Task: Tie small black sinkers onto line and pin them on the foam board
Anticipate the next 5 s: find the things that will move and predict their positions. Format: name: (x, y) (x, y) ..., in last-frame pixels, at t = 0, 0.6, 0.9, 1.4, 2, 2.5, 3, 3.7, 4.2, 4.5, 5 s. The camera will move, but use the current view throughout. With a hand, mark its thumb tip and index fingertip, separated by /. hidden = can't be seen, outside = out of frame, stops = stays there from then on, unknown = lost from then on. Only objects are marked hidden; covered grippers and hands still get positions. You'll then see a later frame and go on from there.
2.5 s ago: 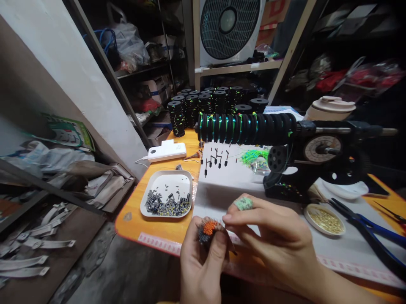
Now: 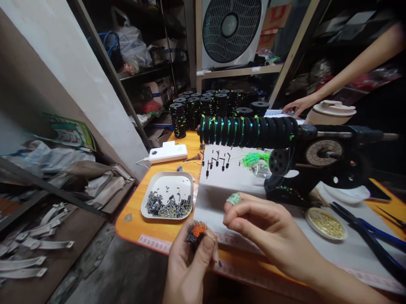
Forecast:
bundle of orange line stoppers: (200, 231) (193, 228) (203, 221) hidden hidden (217, 221) stops
bundle of gray line stoppers: (192, 238) (185, 233) (194, 223) (192, 220) (214, 224) (193, 240) (190, 239) (190, 239) (202, 241) (195, 235) (154, 226)
left hand: (212, 231)/(211, 248) (203, 223)/(199, 231) (201, 222)/(204, 224) (201, 222)/(200, 224) (224, 226)/(225, 228) (197, 233)/(204, 238) (197, 232)/(202, 238) (199, 230)/(202, 241) (207, 234)/(213, 244) (203, 229)/(207, 240) (178, 219)/(174, 219)
right hand: (226, 219)/(229, 232) (234, 230)/(226, 238) (244, 215)/(241, 220) (229, 227)/(223, 232) (230, 224)/(226, 230) (230, 221)/(219, 224) (233, 224)/(220, 228) (234, 224)/(219, 227) (226, 227)/(217, 228) (227, 233)/(220, 239) (238, 222)/(240, 231)

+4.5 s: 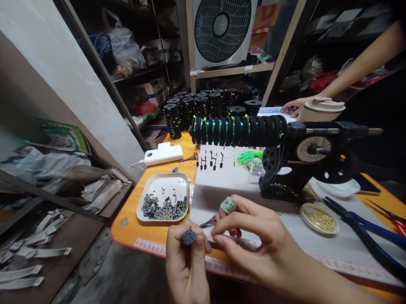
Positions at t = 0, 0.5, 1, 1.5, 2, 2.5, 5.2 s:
bundle of gray line stoppers: (189, 237) (146, 230) (200, 223) (207, 228) (192, 225) (177, 240) hidden
left hand: (196, 231)/(201, 242) (171, 222)/(168, 222) (212, 227)/(209, 224) (211, 232)/(204, 215) (205, 228)/(207, 229) (188, 233)/(195, 243) (130, 244)/(127, 259)
right hand: (221, 234)/(213, 240) (231, 222)/(232, 231) (218, 221)/(211, 225) (221, 225)/(212, 228) (224, 220)/(217, 229) (222, 218)/(219, 228) (225, 232)/(208, 226)

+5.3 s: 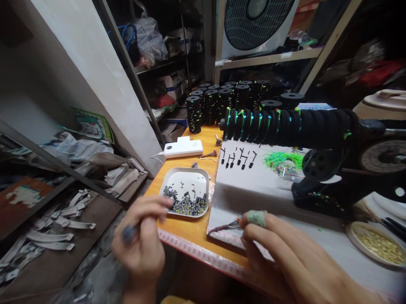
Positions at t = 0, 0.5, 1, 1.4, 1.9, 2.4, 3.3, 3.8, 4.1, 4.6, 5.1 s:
bundle of gray line stoppers: (129, 234) (173, 211) (204, 195) (207, 216) (208, 220) (209, 221) (210, 222) (200, 231) (205, 233) (201, 228) (206, 223)
small black sinker: hidden hidden (223, 218) (233, 235) (237, 239) (239, 241) (241, 241) (243, 240) (248, 247) (243, 242) (240, 240)
left hand: (160, 210)/(167, 220) (187, 190)/(186, 193) (222, 211)/(222, 208) (234, 232)/(229, 230) (240, 238)/(234, 226) (244, 241)/(236, 228) (248, 244)/(238, 230) (244, 243)/(233, 243) (243, 244)/(236, 249) (239, 241)/(234, 240) (233, 236)/(232, 235)
right hand: (260, 243)/(243, 239) (255, 228)/(244, 233) (258, 238)/(250, 248) (263, 252)/(279, 272) (265, 255)/(286, 276) (264, 254)/(284, 275) (263, 252)/(276, 271) (257, 242)/(242, 234) (266, 250)/(250, 253) (264, 245)/(251, 246) (266, 257)/(266, 270)

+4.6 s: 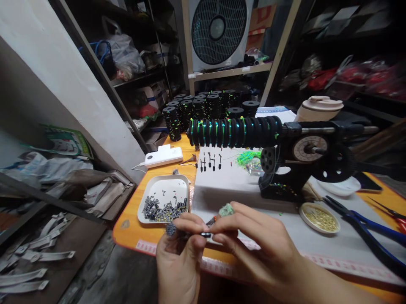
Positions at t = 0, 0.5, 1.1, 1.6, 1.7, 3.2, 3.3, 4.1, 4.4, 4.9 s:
bundle of gray line stoppers: (171, 229) (175, 224) (176, 226) (177, 283) (180, 275) (169, 225) (181, 214) (204, 229) (206, 229) (188, 228)
small black sinker: (206, 235) (204, 233) (208, 235) (212, 247) hidden hidden hidden hidden hidden hidden
left hand: (202, 235)/(200, 235) (197, 231)/(198, 231) (202, 232)/(199, 230) (207, 246)/(211, 257) (208, 246)/(212, 259) (187, 219)/(190, 221) (193, 218)/(196, 220) (210, 228)/(211, 223) (209, 229)/(213, 230) (198, 229)/(202, 241)
right hand: (223, 234)/(212, 237) (225, 244)/(224, 255) (223, 240)/(219, 249) (215, 245)/(207, 247) (216, 248)/(208, 249) (208, 246)/(208, 253) (214, 230)/(211, 241) (214, 222)/(206, 226) (217, 222)/(211, 230) (217, 218)/(211, 224)

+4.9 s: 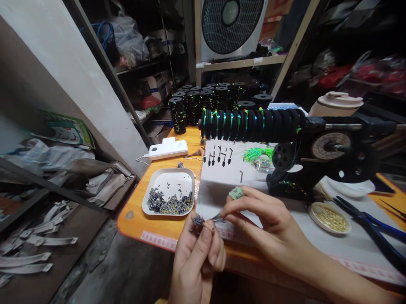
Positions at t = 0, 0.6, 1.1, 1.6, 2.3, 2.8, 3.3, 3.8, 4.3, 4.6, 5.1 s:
bundle of orange line stoppers: (218, 218) (218, 218) (218, 218) (218, 218) (218, 218) (218, 218) (218, 218) (218, 218) (213, 211) (222, 220) (229, 228)
bundle of gray line stoppers: (198, 222) (200, 221) (169, 236) (201, 225) (166, 238) (197, 227) (223, 213) (189, 238) (200, 214) (204, 222) (214, 229)
small black sinker: hidden hidden hidden hidden (218, 183) (237, 177) (229, 179) (230, 163) (234, 173) (236, 179) (233, 162)
left hand: (208, 223)/(212, 235) (210, 224)/(215, 230) (185, 226)/(186, 236) (213, 218)/(221, 206) (186, 235)/(192, 240) (213, 226)/(215, 222) (243, 213)/(240, 220) (200, 234)/(200, 243) (209, 214)/(209, 220) (223, 220)/(218, 222) (229, 224)/(224, 236)
right hand: (228, 213)/(222, 219) (228, 222)/(219, 226) (232, 228)/(225, 233) (238, 214)/(237, 222) (262, 168)/(255, 154) (250, 177)/(245, 188) (281, 279)/(278, 285) (234, 248)/(234, 249) (245, 223)/(240, 225) (235, 221)/(228, 221) (238, 223)/(231, 226)

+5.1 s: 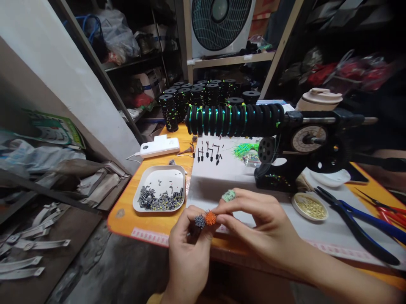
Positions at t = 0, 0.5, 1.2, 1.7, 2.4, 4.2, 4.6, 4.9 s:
bundle of orange line stoppers: (210, 219) (182, 218) (204, 226) (192, 226) (189, 227) hidden (194, 211) (213, 210)
bundle of gray line stoppers: (200, 222) (175, 219) (196, 229) (185, 227) (181, 229) hidden (183, 218) (196, 203)
small black sinker: (218, 157) (216, 157) (215, 158) (218, 160) (215, 158) (222, 160) (226, 164) (221, 160)
left hand: (214, 217)/(210, 228) (192, 220)/(194, 226) (214, 224)/(214, 229) (201, 226)/(205, 235) (198, 223)/(200, 235) unknown
right hand: (221, 214)/(214, 218) (223, 214)/(218, 221) (226, 222)/(220, 230) (231, 218)/(220, 224) (229, 225)/(221, 233) (229, 229)/(221, 239) (236, 215)/(232, 223) (230, 212)/(226, 220)

